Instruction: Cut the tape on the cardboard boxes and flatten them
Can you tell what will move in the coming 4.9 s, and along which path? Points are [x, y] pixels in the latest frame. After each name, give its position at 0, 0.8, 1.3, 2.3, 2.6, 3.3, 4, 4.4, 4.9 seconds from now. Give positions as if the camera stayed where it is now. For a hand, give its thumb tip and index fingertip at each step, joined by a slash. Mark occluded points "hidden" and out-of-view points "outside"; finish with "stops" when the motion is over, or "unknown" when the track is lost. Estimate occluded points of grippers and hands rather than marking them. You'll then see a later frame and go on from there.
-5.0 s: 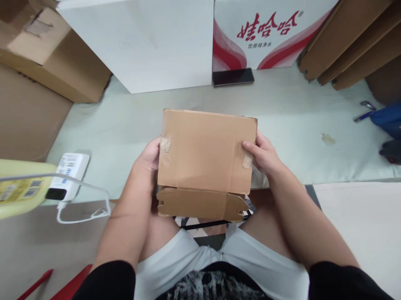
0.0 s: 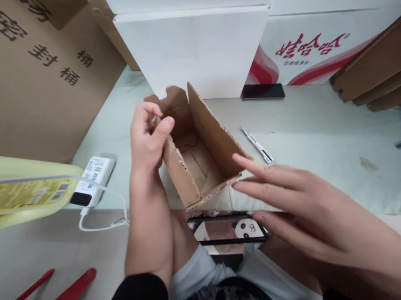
brown cardboard box with torn flap: [195, 150] [230, 144] [214, 153] [258, 121] [247, 136] [248, 138] [274, 152] [265, 149] [261, 148]
silver utility knife: [258, 146] [258, 146] [258, 146] [258, 146] [258, 146] [258, 146] [381, 117] [318, 164] [307, 169]
right hand: [253, 211]/[227, 194] [280, 164]/[267, 149] [250, 167]/[232, 163] [286, 168]/[269, 122] [258, 158]/[246, 138] [268, 145]/[262, 137] [342, 122]/[348, 107] [301, 146]/[278, 141] [277, 154]/[267, 152]

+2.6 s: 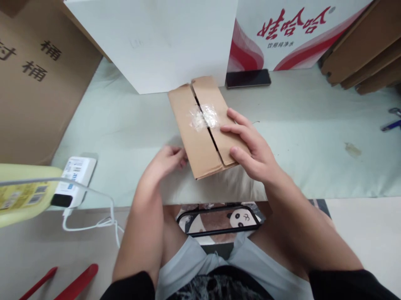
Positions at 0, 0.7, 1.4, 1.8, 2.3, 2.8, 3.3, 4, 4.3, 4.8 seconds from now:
brown cardboard box with torn flap: [204, 127] [208, 128] [230, 142] [223, 138] [220, 137] [219, 137] [220, 136] [223, 138] [221, 136] [187, 110]
silver utility knife: [238, 141] [238, 141] [346, 99] [279, 153] [270, 159] [260, 164] [267, 168] [302, 189] [329, 146] [251, 135]
right hand: [228, 150]/[220, 129] [247, 135]/[242, 128] [309, 106]/[315, 89] [261, 134]/[246, 130] [244, 144]/[237, 142] [241, 150]/[231, 145] [248, 154]/[238, 154] [263, 165]/[254, 175] [310, 140]/[293, 131] [253, 148]/[247, 121]

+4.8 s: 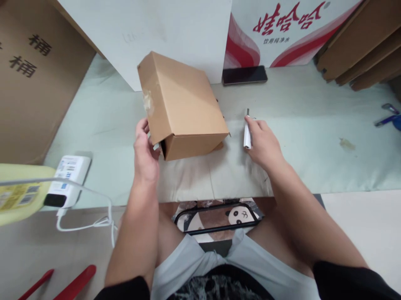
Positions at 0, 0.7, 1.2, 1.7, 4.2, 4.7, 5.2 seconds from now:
brown cardboard box with torn flap: [183, 107] [183, 113] [201, 116] [201, 110] [198, 163] [208, 144] [210, 140]
silver utility knife: [247, 132] [228, 131] stops
left hand: [143, 130]/[151, 118] [142, 132]/[149, 121] [173, 144]/[151, 111] [172, 137]/[144, 119] unknown
right hand: [250, 145]/[244, 119] [225, 149]/[217, 135] [228, 148]/[229, 126] [237, 132]/[236, 123] [239, 144]/[237, 121] [241, 133]/[249, 119] [242, 132]/[250, 117]

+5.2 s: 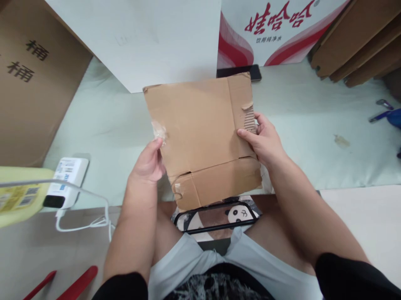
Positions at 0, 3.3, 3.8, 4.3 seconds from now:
brown cardboard box with torn flap: [204, 140] outside [369, 9] outside
left hand: [169, 136]/[172, 134] [147, 134]/[152, 132] [165, 135]/[169, 134] [170, 134]/[174, 134]
right hand: [234, 130]/[243, 116] [372, 56]/outside [362, 31]/[393, 6] [311, 113]/[312, 108]

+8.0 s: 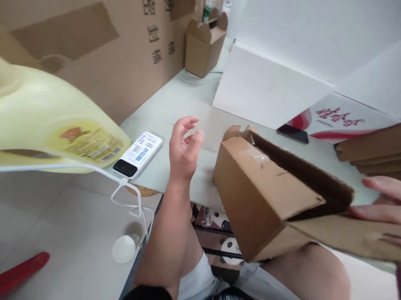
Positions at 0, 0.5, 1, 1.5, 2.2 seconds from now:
brown cardboard box with notched flaps: hidden [315, 204] [299, 210] [291, 165] [287, 155]
left hand: [200, 132]/[202, 125] [268, 140]/[268, 141] unknown

